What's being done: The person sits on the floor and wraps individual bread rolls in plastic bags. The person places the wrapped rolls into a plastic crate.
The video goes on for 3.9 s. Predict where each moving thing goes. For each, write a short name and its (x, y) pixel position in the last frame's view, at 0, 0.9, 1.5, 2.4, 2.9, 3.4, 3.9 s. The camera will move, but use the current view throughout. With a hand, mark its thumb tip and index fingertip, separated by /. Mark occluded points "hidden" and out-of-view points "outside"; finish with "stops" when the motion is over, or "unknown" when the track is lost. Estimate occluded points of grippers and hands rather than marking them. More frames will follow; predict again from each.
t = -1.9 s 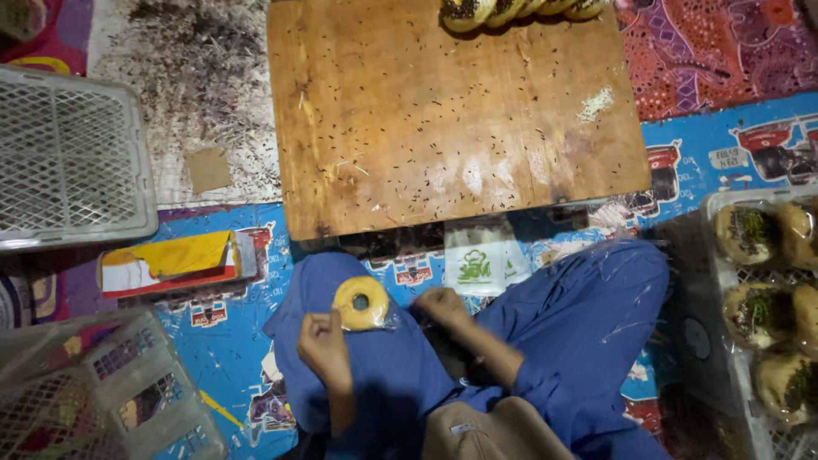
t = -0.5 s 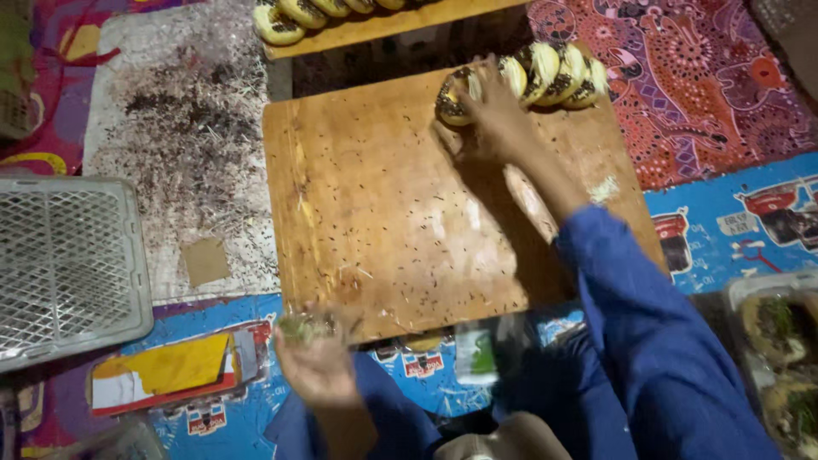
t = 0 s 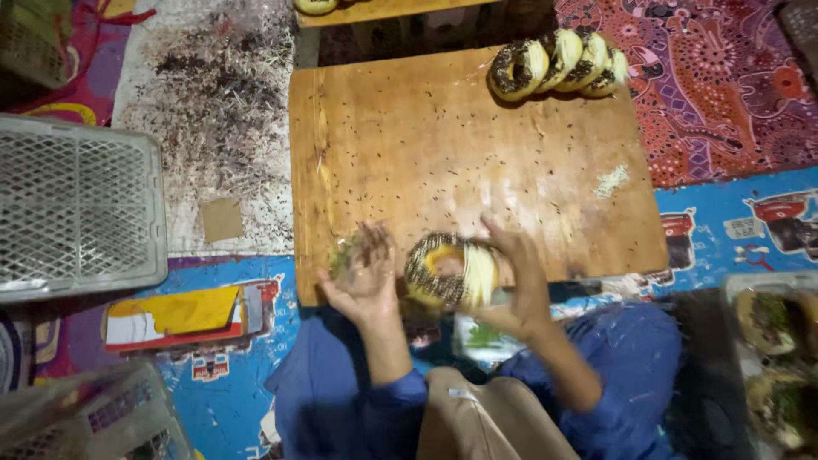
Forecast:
ring bread roll with chocolate and cheese: (450, 272) (499, 367) (442, 347) outside (399, 348) (442, 413) (431, 401)
clear plastic bag with green logo: (358, 259) (399, 317) (430, 330) outside (400, 349) (441, 405) (429, 392)
left hand: (317, 267)/(353, 230) (352, 330)/(381, 289) (401, 358)/(444, 306) (499, 433)/(500, 413) (385, 388)/(381, 354) (408, 377)/(425, 361) (375, 363)/(385, 369)
right hand: (453, 304)/(485, 220) (492, 408)/(572, 340) (465, 411)/(496, 364) outside/(510, 441) (618, 332)/(625, 308) (451, 377)/(459, 375) (449, 336)/(440, 354)

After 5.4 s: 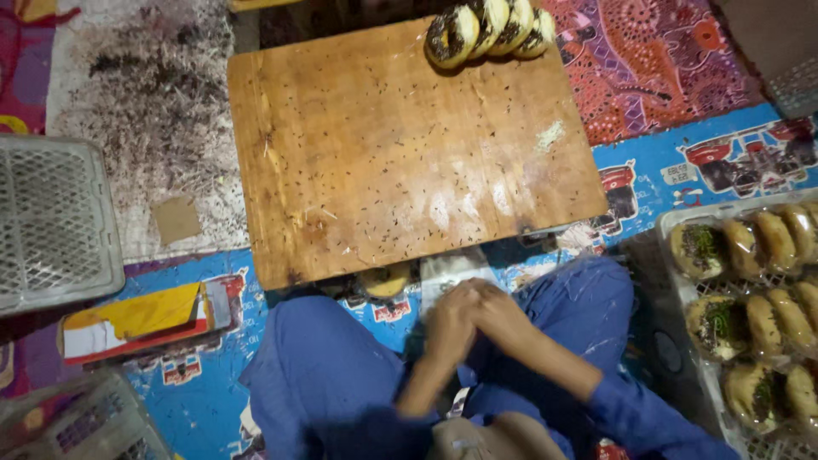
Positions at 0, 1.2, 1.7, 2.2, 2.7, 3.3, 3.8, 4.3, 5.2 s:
ring bread roll with chocolate and cheese: (451, 36) (437, 220) (413, 291) (406, 287) (492, 409) (449, 404) (442, 368) (413, 332) (363, 348)
clear plastic bag with green logo: (455, 273) (322, 207) (401, 296) (411, 299) (494, 416) (454, 405) (452, 357) (410, 338) (362, 350)
left hand: (474, 299)/(477, 289) (298, 222)/(315, 210) (335, 274)/(348, 220) (400, 284)/(412, 253) (461, 345)/(471, 333) (429, 351)/(443, 333) (424, 354)/(433, 331) (428, 403)/(359, 372) (323, 330)/(326, 330)
right hand: (473, 317)/(465, 307) (437, 256)/(453, 164) (418, 322)/(457, 250) (450, 328)/(425, 326) (466, 359)/(476, 347) (489, 360)/(479, 340) (489, 305)/(490, 293) (411, 350)/(414, 307) (391, 305)/(391, 311)

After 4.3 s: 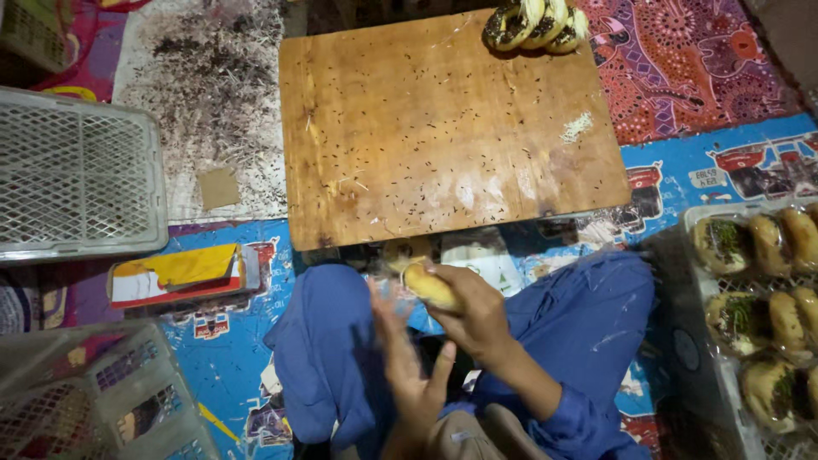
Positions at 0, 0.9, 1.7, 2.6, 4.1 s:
ring bread roll with chocolate and cheese: (432, 287) (384, 305) (383, 332) (391, 359) (387, 373)
clear plastic bag with green logo: (429, 287) (385, 303) (383, 328) (393, 354) (391, 367)
left hand: (442, 344)/(382, 306) (348, 287)/(350, 289) (344, 308)/(345, 313) (358, 331)/(358, 334) (336, 341)/(340, 342)
right hand: (428, 311)/(433, 270) (411, 274)/(410, 280) (435, 329)/(385, 305) (428, 299)/(423, 286) (475, 322)/(471, 275)

